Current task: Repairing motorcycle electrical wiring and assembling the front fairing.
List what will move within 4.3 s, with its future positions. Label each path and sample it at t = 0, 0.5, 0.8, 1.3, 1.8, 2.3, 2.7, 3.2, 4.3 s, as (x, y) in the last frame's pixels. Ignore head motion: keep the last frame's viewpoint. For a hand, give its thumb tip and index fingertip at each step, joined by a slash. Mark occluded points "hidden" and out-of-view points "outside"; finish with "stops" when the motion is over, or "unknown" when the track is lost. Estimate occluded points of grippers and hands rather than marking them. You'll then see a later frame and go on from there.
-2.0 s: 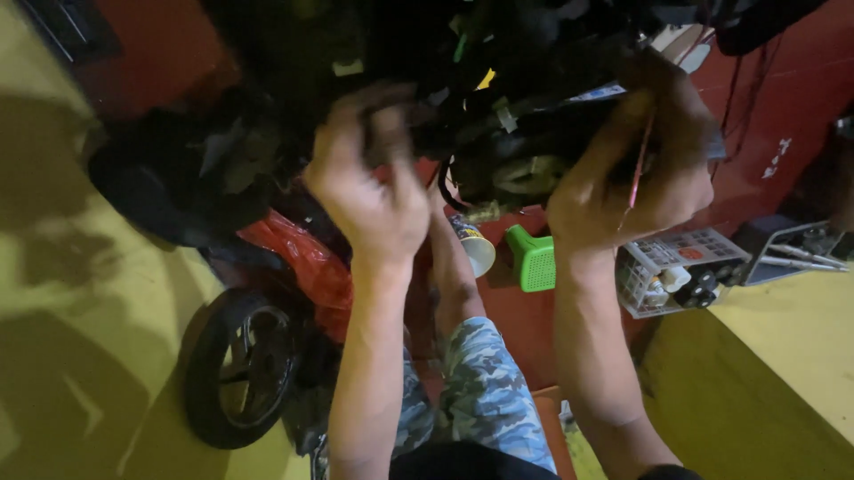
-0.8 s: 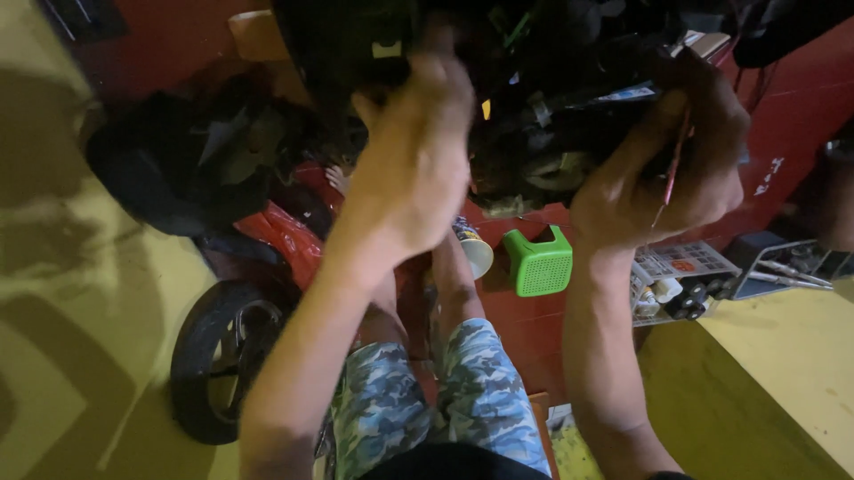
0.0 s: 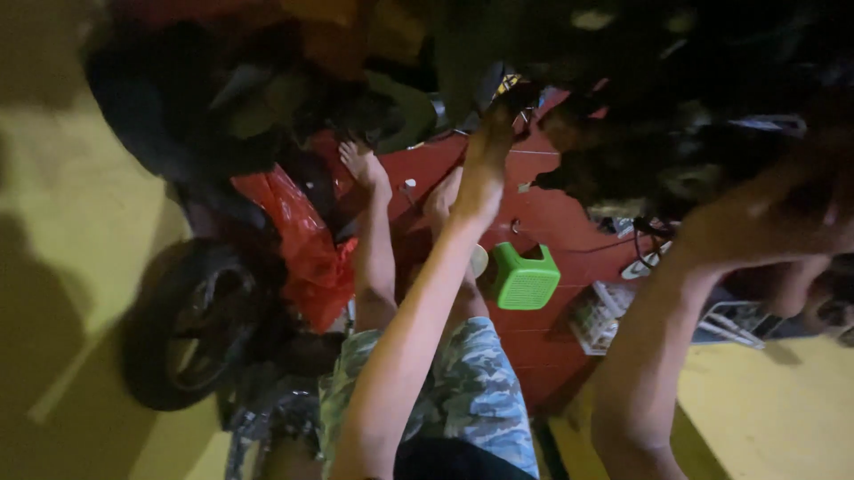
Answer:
thin red electrical wire: hidden hidden hidden hidden outside (850, 177) (823, 175) (814, 170) (819, 161)
left hand: (508, 119)/(527, 105) (577, 90)/(590, 71) (579, 99)/(585, 78) (590, 86)/(599, 91) (567, 78)/(573, 99) (570, 133)/(580, 120) (572, 111)/(568, 71) (551, 107)/(567, 64) (548, 104)/(539, 92)
right hand: (824, 158)/(850, 175) outside (849, 137)/(851, 128) (850, 136)/outside (851, 140)/outside (844, 134)/outside (832, 127)/(849, 107) (826, 127)/(846, 104) (826, 129)/outside

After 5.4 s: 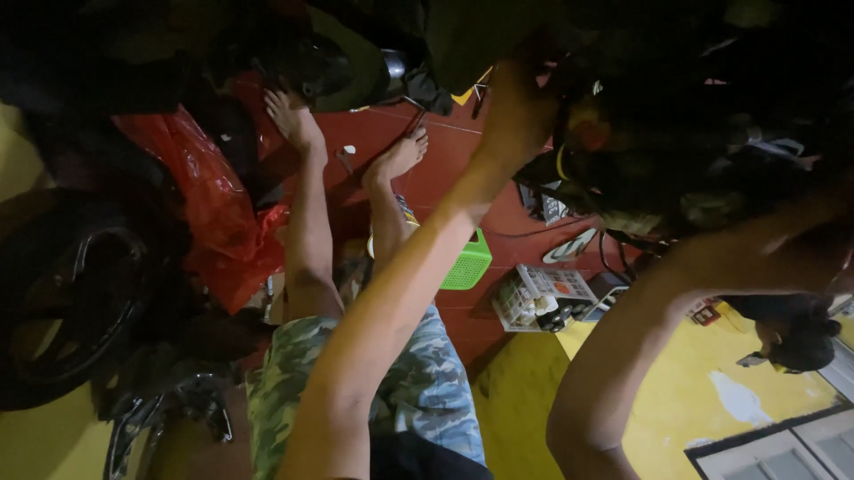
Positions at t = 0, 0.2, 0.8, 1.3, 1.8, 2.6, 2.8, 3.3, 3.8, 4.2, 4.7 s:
thin red electrical wire: hidden hidden hidden hidden (838, 232) (851, 230) (853, 226) outside outside outside (836, 222)
left hand: (580, 59)/(587, 49) (580, 70)/(583, 41) (573, 58)/(588, 49) (562, 53)/(574, 47) (555, 76)/(564, 70) (556, 43)/(565, 50) (555, 40)/(564, 50) (567, 35)/(578, 52) (569, 32)/(581, 56) (577, 29)/(591, 60) (583, 24)/(595, 69)
right hand: outside/(840, 166) (848, 187)/(826, 177) unknown

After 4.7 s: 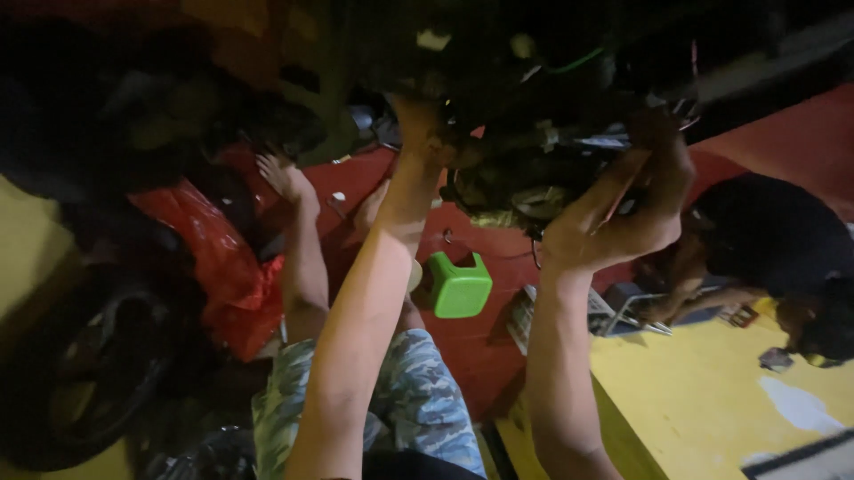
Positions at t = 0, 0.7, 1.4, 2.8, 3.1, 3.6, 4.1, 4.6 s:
thin red electrical wire: (627, 184) (617, 175) (627, 167) (470, 137) (520, 171) (541, 152) (567, 137) (590, 196)
left hand: (452, 58)/(479, 91) (440, 157)/(435, 129) (499, 136)/(518, 116) (288, 195)/(299, 163) (369, 195)/(382, 183) (427, 223)/(432, 221) (408, 147)/(436, 141) (497, 80)/(512, 77)
right hand: (649, 152)/(656, 121) (644, 141)/(657, 109) (642, 137)/(653, 92) (599, 207)/(590, 165) (512, 174)/(531, 154) (593, 125)/(611, 156) (618, 134)/(618, 134) (519, 280)/(517, 266)

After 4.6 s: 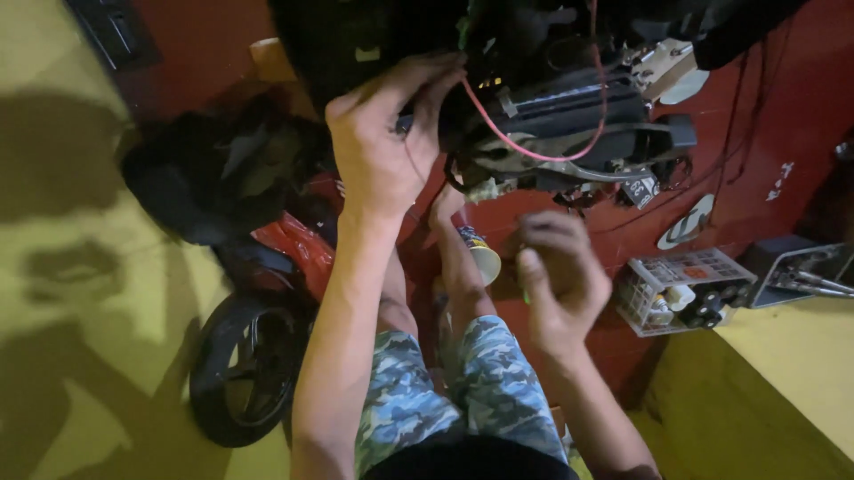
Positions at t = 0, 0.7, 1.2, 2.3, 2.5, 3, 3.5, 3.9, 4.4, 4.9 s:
thin red electrical wire: (544, 157) (527, 153) (498, 103) (518, 36) (550, 41) (550, 41) (516, 86) (510, 78) (489, 78) (493, 76)
left hand: (447, 72)/(459, 65) (429, 103)/(454, 75) (419, 136)/(435, 110) (460, 71)/(465, 65) (439, 103)/(452, 83) (401, 170)/(400, 160) (445, 130)/(458, 102) (435, 112)/(433, 101) (394, 150)/(396, 160) (394, 164)/(399, 165)
right hand: (527, 251)/(526, 239) (495, 282)/(485, 276) (503, 279)/(496, 273) (572, 67)/(602, 8) (566, 75)/(603, 7) (577, 87)/outside (586, 92)/(584, 20) (575, 84)/(594, 22) (572, 97)/(583, 22) (566, 94)/(583, 24)

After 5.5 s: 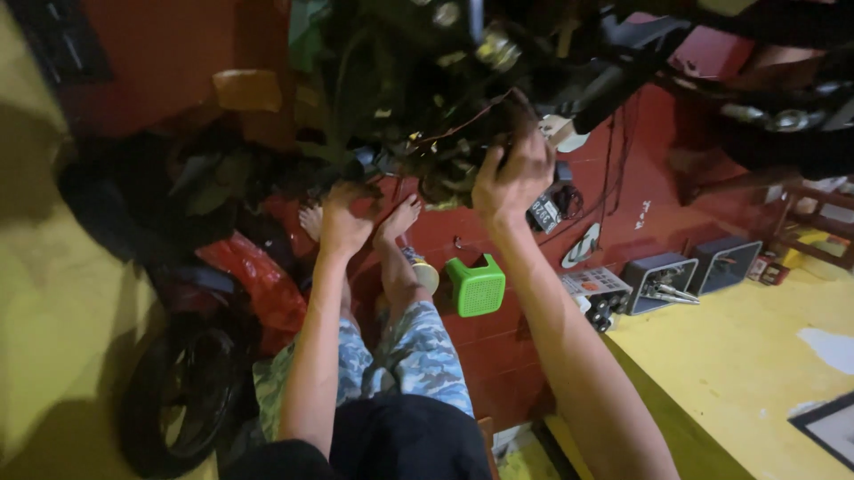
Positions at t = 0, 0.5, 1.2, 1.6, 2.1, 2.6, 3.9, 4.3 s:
thin red electrical wire: (454, 129) (467, 127) (468, 128) (471, 128) (473, 129) (470, 122) stops
left hand: (378, 198)/(377, 195) (373, 188)/(354, 173) (388, 147)/(387, 145) (386, 153)/(392, 147) (386, 189)/(380, 161) (413, 172)/(397, 149) (394, 170)/(370, 159) (503, 168)/(505, 150)
right hand: (493, 141)/(504, 119) (497, 149)/(506, 107) (499, 139)/(504, 108) (504, 143)/(514, 97) (501, 141)/(504, 100) (502, 142)/(505, 98) (501, 148)/(520, 108) (483, 151)/(503, 111)

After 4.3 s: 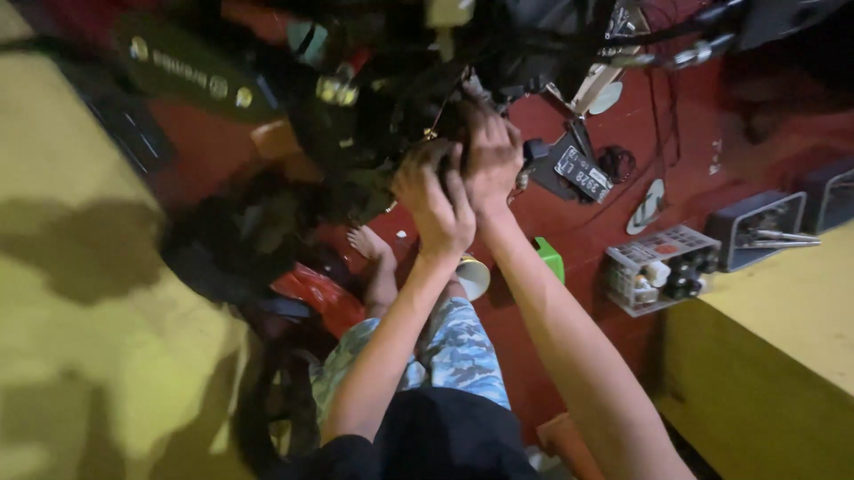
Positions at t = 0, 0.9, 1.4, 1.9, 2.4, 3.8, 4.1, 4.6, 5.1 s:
left hand: (454, 161)/(453, 144) (464, 169)/(466, 141) (425, 155)/(431, 135) (447, 134)/(436, 123) (452, 139)/(438, 123) (446, 147)/(424, 130) (450, 138)/(422, 126) (483, 150)/(455, 147) outside
right hand: (451, 146)/(460, 103) (474, 132)/(481, 96) (468, 111)/(471, 78) (671, 107)/(670, 76) outside outside outside outside outside

